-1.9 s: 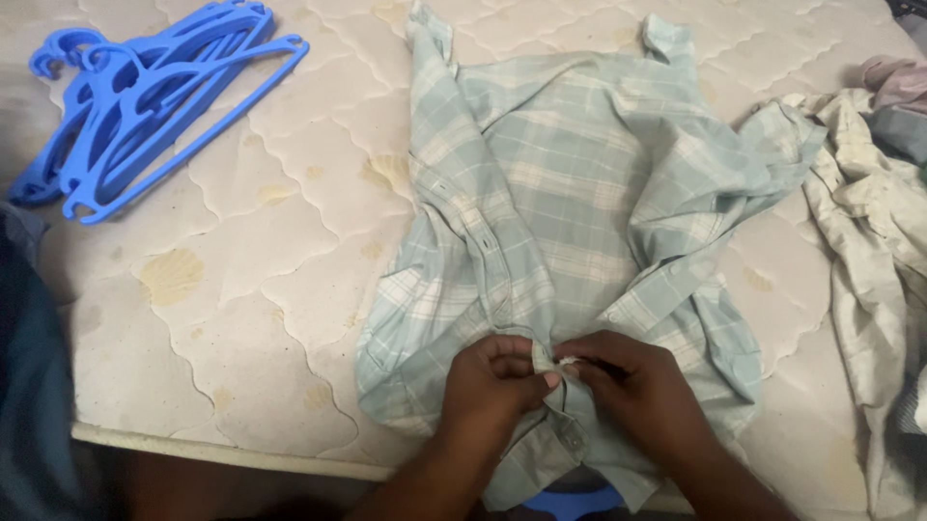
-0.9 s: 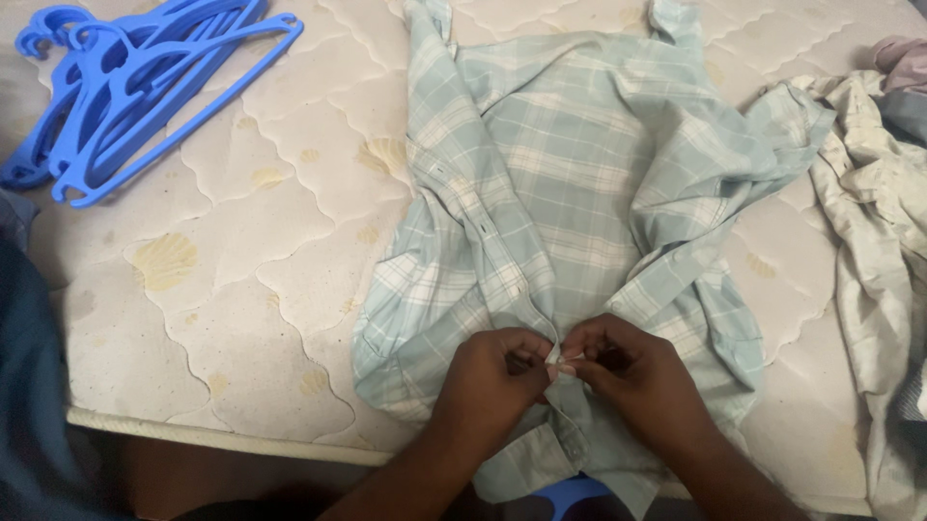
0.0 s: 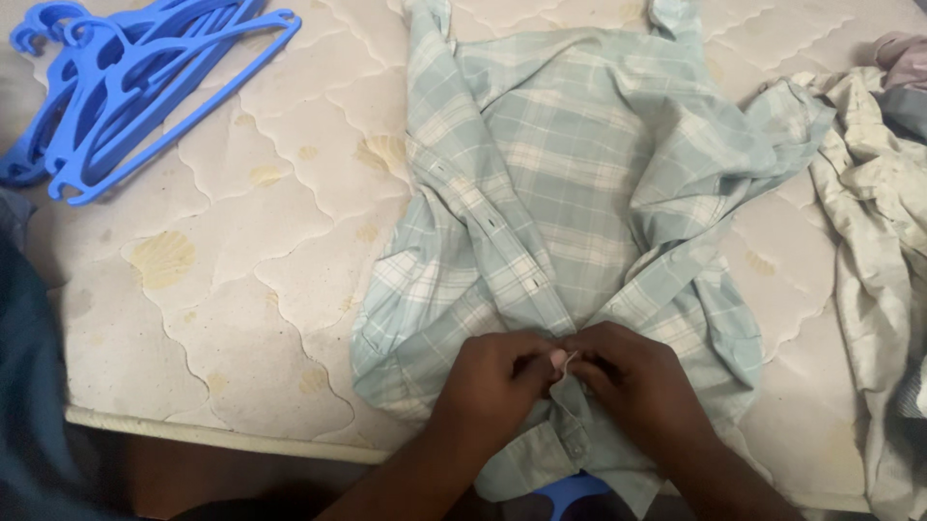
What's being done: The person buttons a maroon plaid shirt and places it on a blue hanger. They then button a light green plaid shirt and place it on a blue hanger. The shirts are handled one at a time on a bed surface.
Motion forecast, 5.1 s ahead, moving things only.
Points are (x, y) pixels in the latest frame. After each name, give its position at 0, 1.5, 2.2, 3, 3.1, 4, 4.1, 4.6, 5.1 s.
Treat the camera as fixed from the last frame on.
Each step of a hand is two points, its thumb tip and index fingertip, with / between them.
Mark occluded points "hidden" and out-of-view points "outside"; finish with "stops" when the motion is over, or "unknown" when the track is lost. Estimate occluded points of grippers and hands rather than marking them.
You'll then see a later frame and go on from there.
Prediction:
left hand: (558, 363)/(560, 366) (552, 411)/(538, 402) (575, 400)/(566, 363) (528, 335)/(510, 320) (536, 331)/(527, 335) (555, 389)/(554, 366) (554, 394)/(553, 372) (551, 351)/(562, 364) (556, 357)/(561, 368)
right hand: (567, 366)/(566, 350) (569, 407)/(570, 402) (595, 354)/(607, 325) (581, 351)/(584, 334) (578, 356)/(579, 337) (574, 368)/(579, 361) (574, 369)/(578, 361) (583, 357)/(572, 345) (574, 370)/(571, 358)

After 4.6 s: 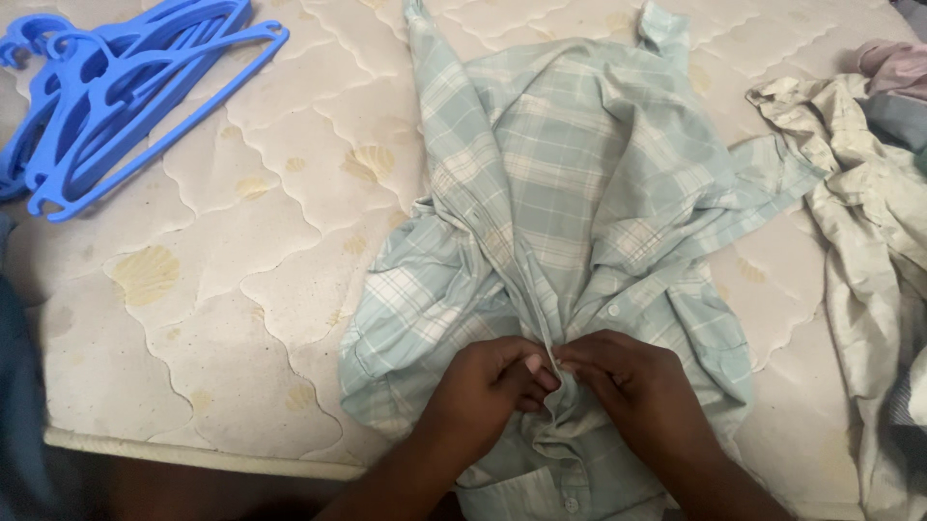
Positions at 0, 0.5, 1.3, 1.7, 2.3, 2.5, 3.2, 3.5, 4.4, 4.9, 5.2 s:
left hand: (542, 360)/(553, 373) (547, 366)/(552, 377) (549, 371)/(550, 374) (540, 359)/(547, 365) (548, 386)/(540, 376) (546, 393)/(535, 378) (582, 412)/(547, 426) (593, 401)/(532, 360) (534, 370)/(513, 356) (548, 368)/(537, 358) (543, 374)/(540, 368)
right hand: (574, 366)/(563, 353) (565, 378)/(562, 366) (560, 385)/(559, 372) (565, 376)/(564, 367) (565, 371)/(560, 369) (570, 367)/(565, 362) (584, 399)/(575, 380) (579, 388)/(576, 377) (569, 371)/(562, 353) (568, 378)/(565, 362) (565, 382)/(565, 371)

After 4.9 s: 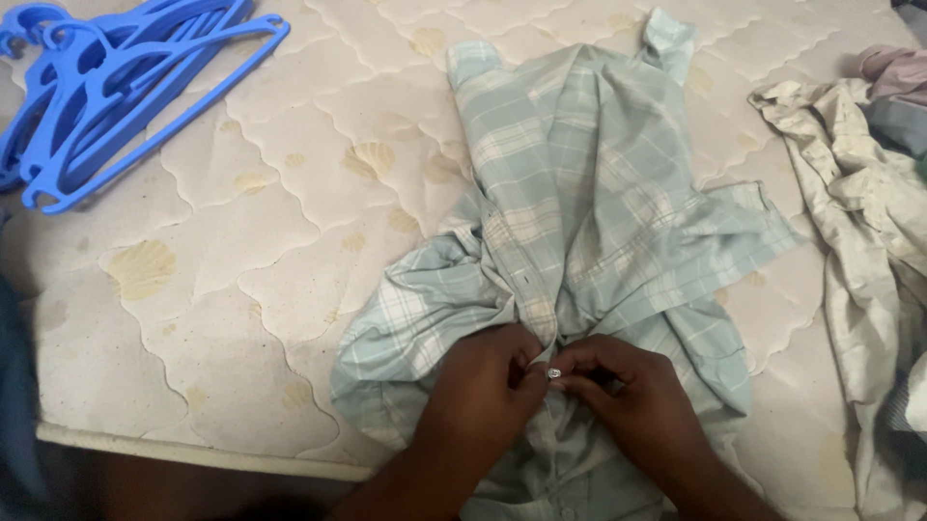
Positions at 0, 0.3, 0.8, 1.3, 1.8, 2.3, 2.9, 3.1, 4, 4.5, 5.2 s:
light green plaid shirt: (559, 275) (558, 276) (561, 276) (561, 277) (561, 279) (561, 277) (563, 273) (559, 277) (560, 292) stops
left hand: (543, 374)/(532, 364) (538, 380)/(535, 374) (545, 374)/(545, 369) (539, 380)/(542, 372) (545, 375)/(549, 374) (541, 373)/(552, 365) (542, 393)/(533, 382) (536, 391)/(524, 378) (560, 468)/(557, 446) (589, 410)/(543, 410) (543, 371)/(517, 376)
right hand: (563, 383)/(560, 367) (560, 388)/(559, 376) (561, 382)/(559, 369) (561, 382)/(565, 363) (564, 384)/(557, 366) (567, 374)/(565, 368) (565, 369)/(586, 351) (584, 356)/(604, 342) (603, 343)/(604, 332) (575, 365)/(587, 358) (574, 379)/(587, 377)

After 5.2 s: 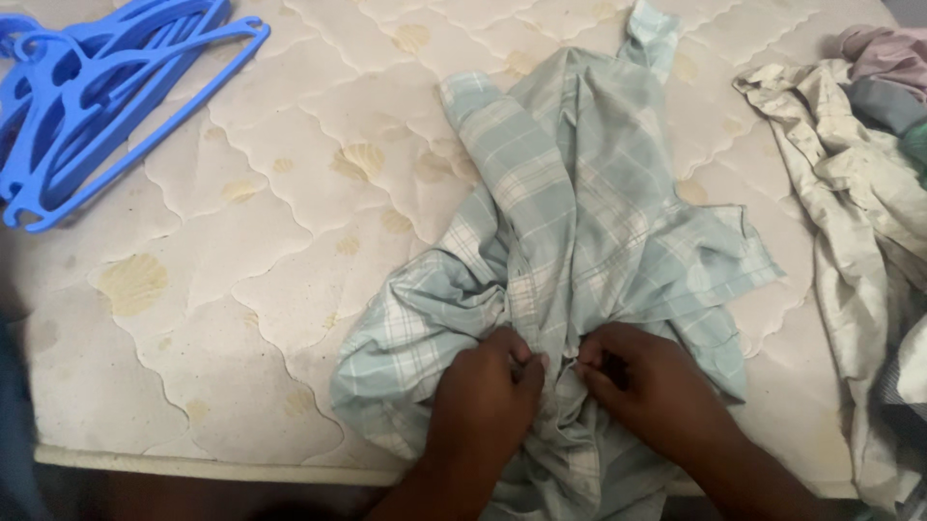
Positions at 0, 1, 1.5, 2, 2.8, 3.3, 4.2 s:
left hand: (548, 367)/(523, 372) (531, 367)/(516, 369) (566, 359)/(564, 342) (567, 374)/(555, 364) (557, 366)/(545, 359) (557, 365)/(550, 354) (560, 372)/(560, 364)
right hand: (579, 373)/(593, 370) (586, 369)/(574, 343) (590, 352)/(597, 326) (578, 359)/(578, 338) (583, 361)/(565, 345) (579, 367)/(572, 357) (570, 368)/(586, 364)

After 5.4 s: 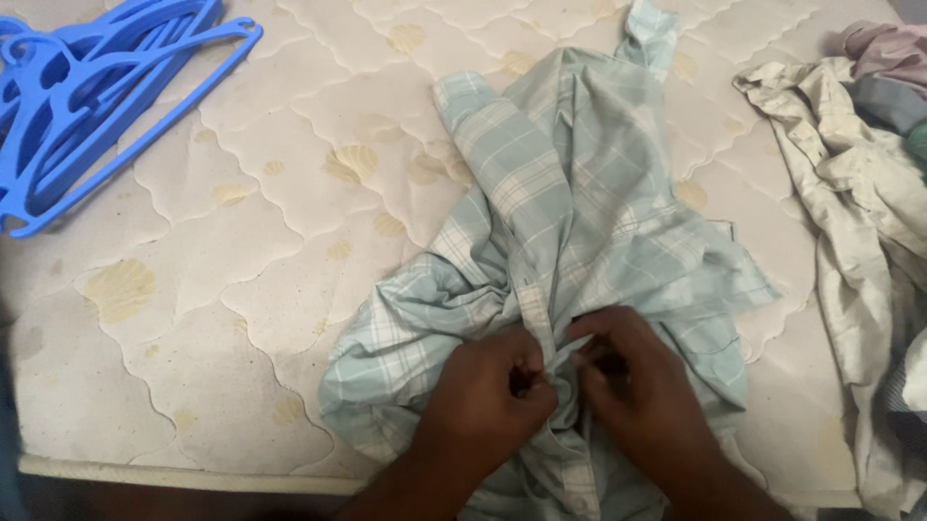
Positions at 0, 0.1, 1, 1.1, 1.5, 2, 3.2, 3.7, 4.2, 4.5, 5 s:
left hand: (544, 388)/(531, 378) (542, 392)/(528, 380) (546, 401)/(546, 418) (542, 379)/(535, 390) (548, 378)/(516, 373) (540, 356)/(525, 340) (548, 353)/(543, 342) (541, 354)/(545, 354) (543, 360)/(535, 360) stops
right hand: (583, 369)/(580, 334) (597, 363)/(594, 324) (560, 371)/(550, 351) (565, 359)/(557, 345) (569, 360)/(592, 339) (568, 364)/(565, 332) (565, 386)/(550, 360) (558, 370)/(559, 348) (567, 370)/(564, 356) (558, 370)/(567, 351) (556, 374)/(563, 361)

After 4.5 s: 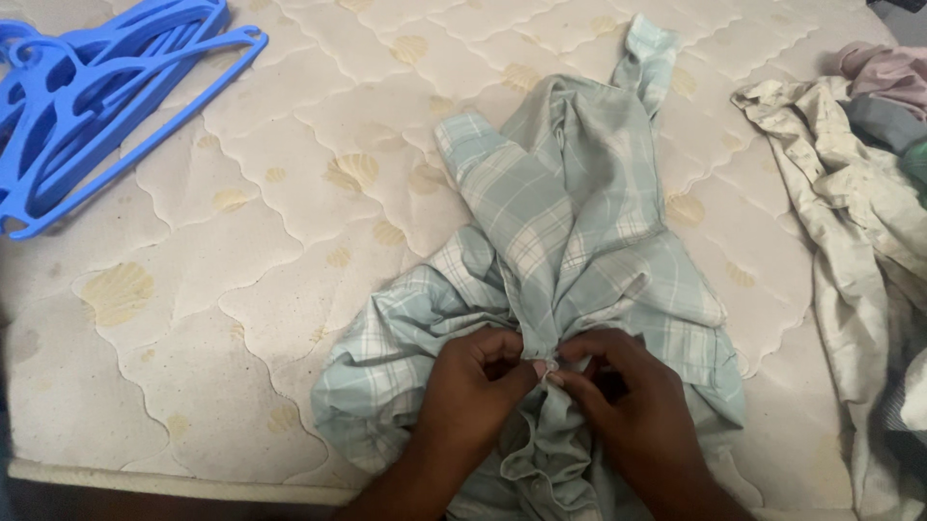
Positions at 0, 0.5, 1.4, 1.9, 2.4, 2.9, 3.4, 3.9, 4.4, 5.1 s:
light green plaid shirt: (545, 311) (545, 309) (543, 309) (543, 309) (542, 311) (548, 311) (544, 308) (547, 313) (545, 329) (547, 335)
left hand: (543, 368)/(533, 371) (541, 375)/(537, 367) (543, 392)/(540, 380) (548, 383)/(550, 376) (555, 379)/(549, 379) (539, 372)/(544, 374) (553, 376)/(556, 377) (550, 396)/(534, 388) (571, 419)/(555, 443) (495, 326)/(501, 323)
right hand: (558, 378)/(567, 360) (555, 382)/(562, 369) (566, 380)/(563, 368) (567, 375)/(555, 347) (568, 386)/(567, 377) (563, 388)/(559, 372) (565, 383)/(568, 374) (573, 369)/(567, 335) (589, 370)/(587, 343) (607, 349)/(623, 328)

